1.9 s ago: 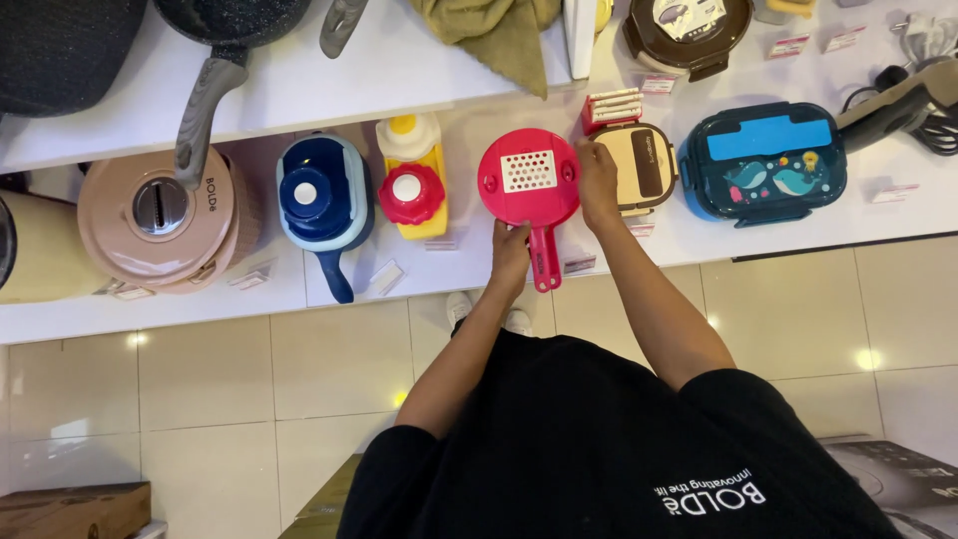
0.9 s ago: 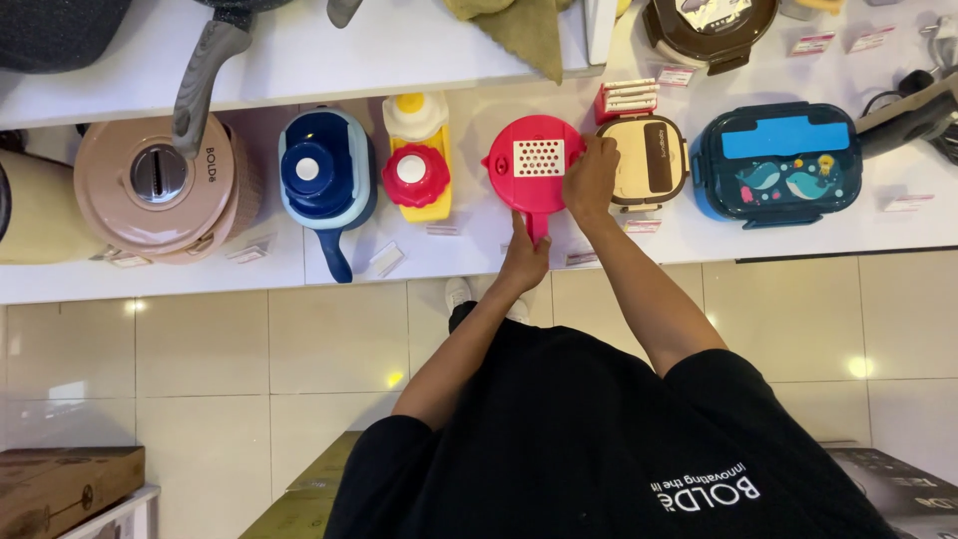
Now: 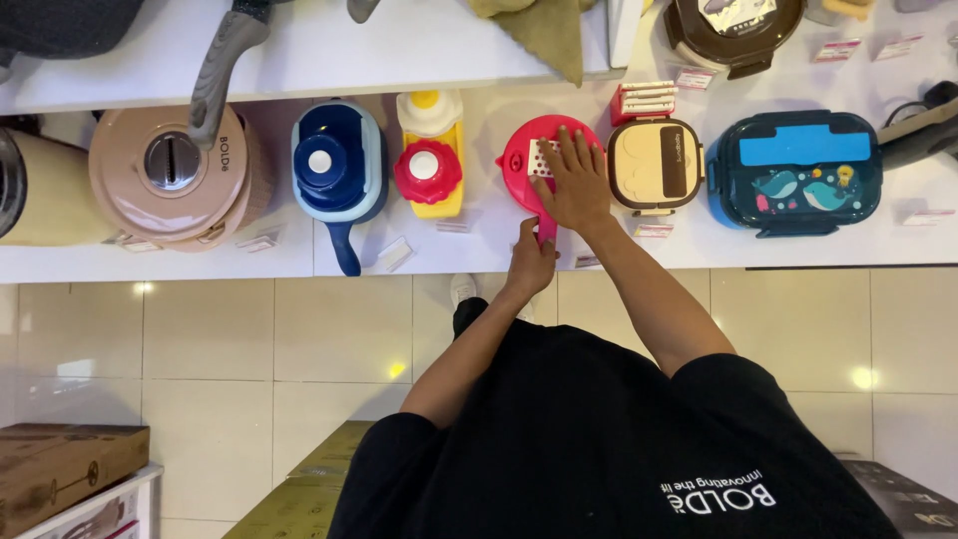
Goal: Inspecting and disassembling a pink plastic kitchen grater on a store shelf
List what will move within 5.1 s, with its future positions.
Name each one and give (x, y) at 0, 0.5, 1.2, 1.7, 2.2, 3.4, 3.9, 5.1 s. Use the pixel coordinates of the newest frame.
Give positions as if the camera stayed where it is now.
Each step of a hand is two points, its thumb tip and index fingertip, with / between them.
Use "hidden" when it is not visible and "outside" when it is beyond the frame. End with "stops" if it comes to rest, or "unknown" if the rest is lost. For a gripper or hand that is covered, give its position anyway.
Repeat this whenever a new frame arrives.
pink scalloped food holder with white knob: (427, 171) (427, 171) (430, 173) (562, 174) (554, 193) (580, 194) (579, 189) (557, 176)
left hand: (547, 241)/(537, 219) (551, 233)/(536, 220) (535, 248)/(526, 231) (532, 189)/(531, 164) (525, 194)/(541, 164) (590, 234)/(563, 188) (587, 234)/(562, 188) (518, 200)/(514, 161)
right hand: (532, 178)/(544, 142) (534, 179)/(544, 143) (434, 200)/(421, 155) (556, 200)/(564, 150) (546, 217)/(560, 173) (611, 176)/(579, 173) (611, 170)/(579, 171) (537, 192)/(570, 159)

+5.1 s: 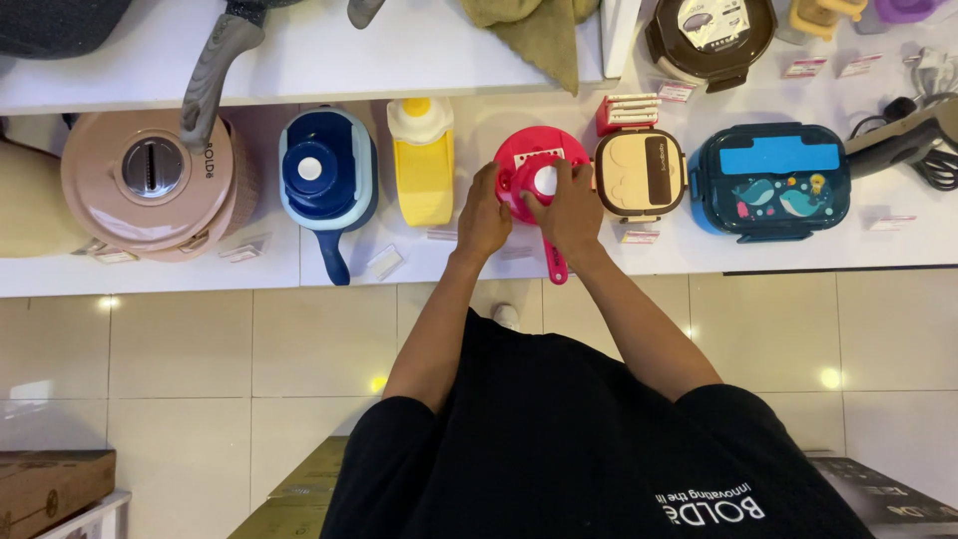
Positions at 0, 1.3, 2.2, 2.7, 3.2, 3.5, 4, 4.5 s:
pink round grater with handle: (536, 159) (537, 180) (534, 146) (533, 150) (540, 89) stops
pink scalloped food holder with white knob: (543, 183) (547, 167) (536, 181) (561, 159) (565, 184) (562, 191) (548, 204) (543, 178)
left hand: (505, 206)/(501, 168) (507, 200)/(504, 172) (501, 190)/(501, 162) (499, 185)/(501, 156) (587, 214)/(566, 160) (579, 207)/(555, 168) (522, 201)/(557, 183) (529, 171)/(554, 155)
right hand: (524, 198)/(556, 166) (530, 185)/(552, 146) (532, 210)/(531, 158) (575, 160)/(570, 134) (600, 165)/(576, 161) (606, 163)/(566, 165) (566, 218)/(582, 174) (567, 181)/(576, 169)

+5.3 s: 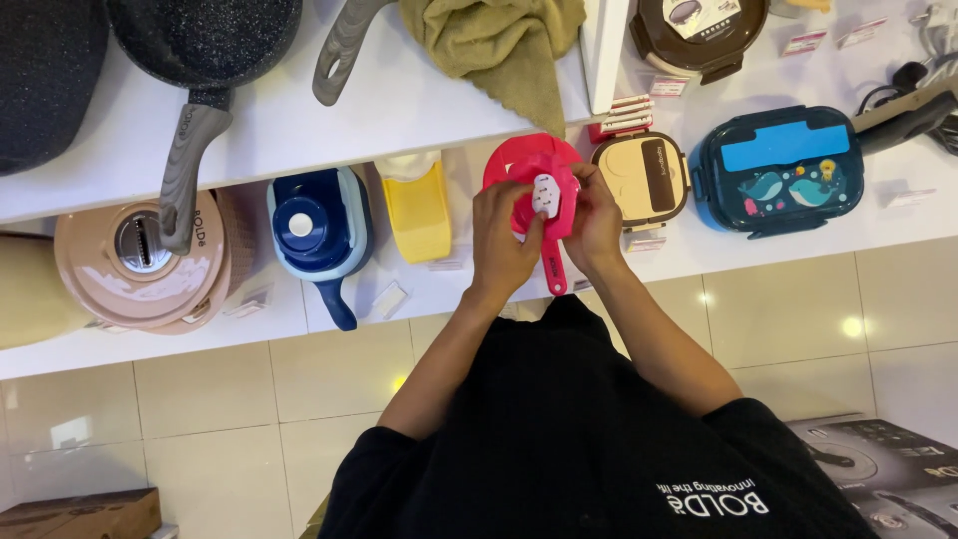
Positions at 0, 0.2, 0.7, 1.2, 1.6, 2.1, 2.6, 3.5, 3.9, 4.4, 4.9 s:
pink round grater with handle: (527, 156) (527, 156) (527, 156) (527, 156) (527, 156) (527, 156) (527, 156) (532, 178) (534, 168) (530, 198) (528, 201)
pink scalloped food holder with white knob: (545, 196) (541, 202) (553, 209) (556, 208) (557, 214) (569, 212) (545, 203) (543, 222) (536, 197) (532, 170) (528, 164)
left hand: (544, 214)/(535, 186) (549, 214)/(535, 187) (552, 217)/(554, 210) (563, 228)/(543, 195) (568, 228)/(547, 199) (574, 249)/(530, 202) (518, 203)/(531, 176) (506, 196)/(490, 161) (498, 198)/(493, 162) stops
right hand: (578, 189)/(572, 174) (574, 199)/(570, 176) (581, 195)/(570, 189) (589, 192)/(574, 187) (587, 199)/(580, 198) (591, 192)/(559, 171) (562, 195)/(562, 165) (544, 253)/(542, 198) (538, 224)/(529, 168) (530, 199)/(528, 146) (529, 189)/(531, 139)

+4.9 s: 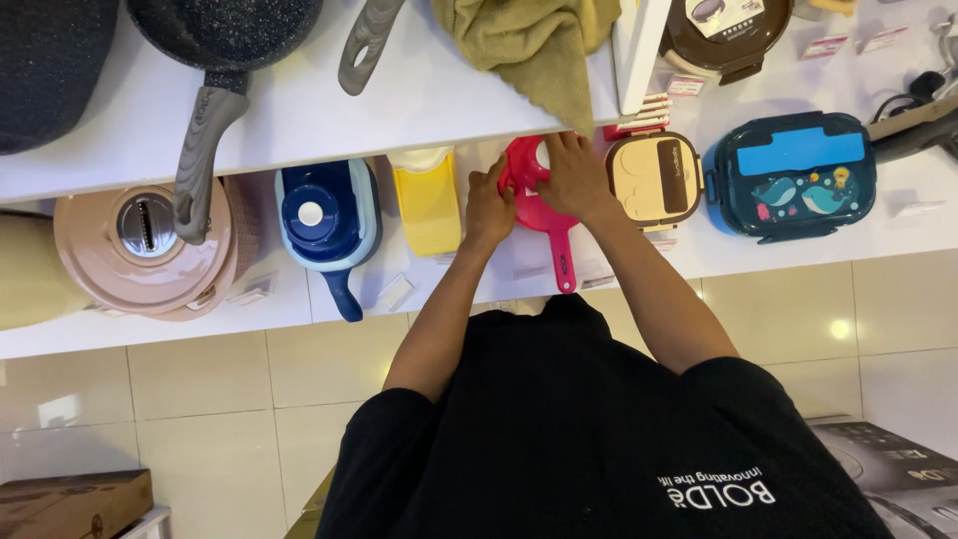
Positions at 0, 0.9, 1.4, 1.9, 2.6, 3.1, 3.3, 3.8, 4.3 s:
pink round grater with handle: (545, 199) (553, 198) (547, 201) (551, 172) (547, 187) (548, 193) stops
pink scalloped food holder with white knob: (540, 159) (542, 154) (547, 170) (548, 198) (610, 172) (553, 175) (549, 165) (544, 157) (540, 153)
left hand: (507, 189)/(503, 157) (532, 193)/(506, 160) (511, 204)/(504, 161) (506, 207)/(506, 161) (522, 193)/(519, 165) (509, 205)/(513, 170) stops
right hand: (540, 185)/(544, 134) (532, 173)/(550, 127) (534, 202)/(547, 151) (539, 228)/(546, 178) (632, 161)/(601, 152) (543, 203)/(554, 148) (541, 191)/(549, 135) (543, 182)/(542, 134) (541, 180)/(544, 135)

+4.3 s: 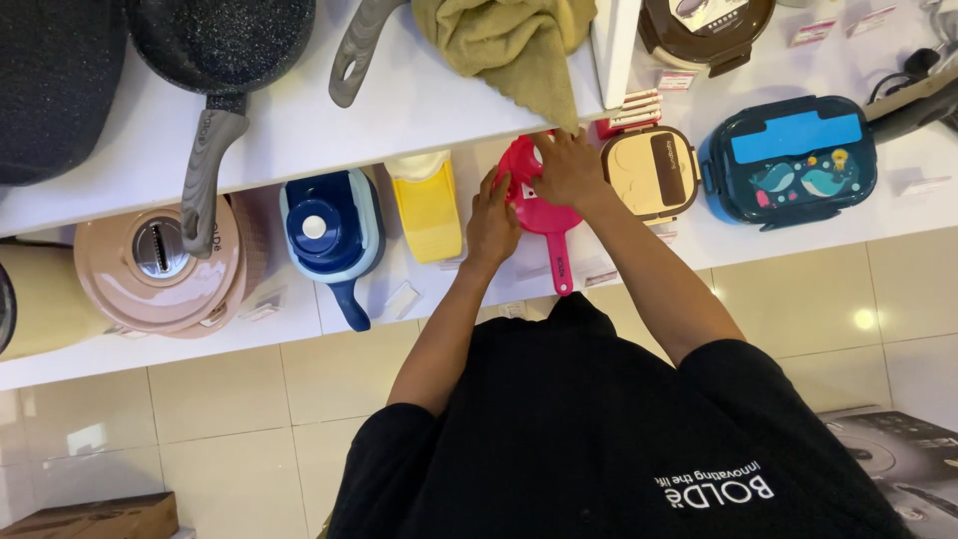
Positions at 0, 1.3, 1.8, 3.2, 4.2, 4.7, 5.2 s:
pink round grater with handle: (542, 196) (547, 176) (557, 178) (557, 178) (552, 208) (547, 206) (548, 201)
pink scalloped food holder with white knob: (534, 156) (554, 201) (606, 260) (558, 206) (549, 172) (549, 178) (551, 184)
left hand: (510, 210)/(509, 175) (525, 215)/(521, 188) (613, 283)/(560, 239) (528, 211)/(519, 196) (518, 196)/(518, 188) (512, 202)/(512, 182) (520, 204)/(517, 188)
right hand: (537, 182)/(537, 138) (554, 229)/(547, 177) (593, 261)/(577, 230) (542, 192)/(552, 199) (556, 173)/(570, 161) (555, 201)/(554, 156) (558, 208)/(554, 163)

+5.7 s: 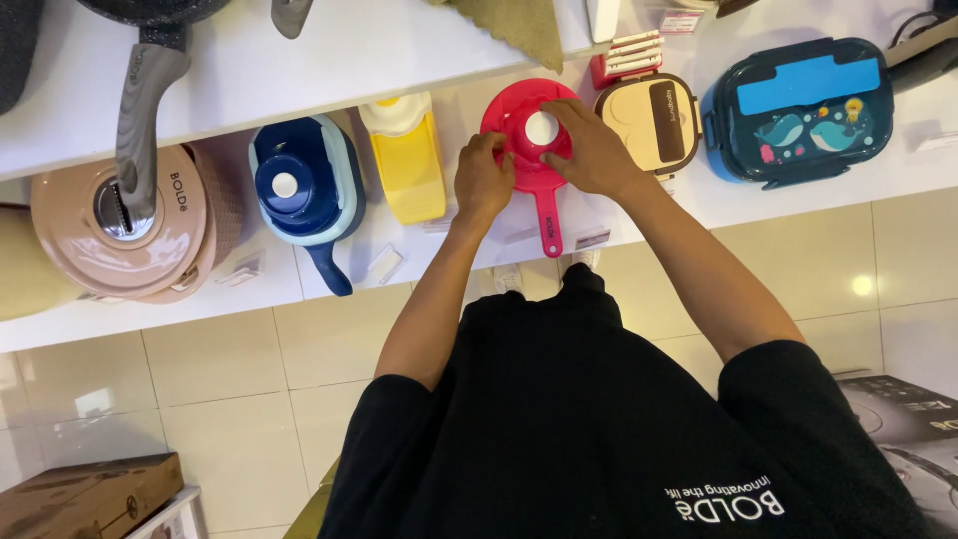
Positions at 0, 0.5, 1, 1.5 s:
left hand: (509, 153)/(507, 142) (515, 158)/(508, 140) (513, 157)/(508, 141) (561, 187)/(558, 166)
right hand: (547, 158)/(541, 109) (544, 156)/(541, 107) (542, 156)/(540, 108) (587, 197)/(580, 126)

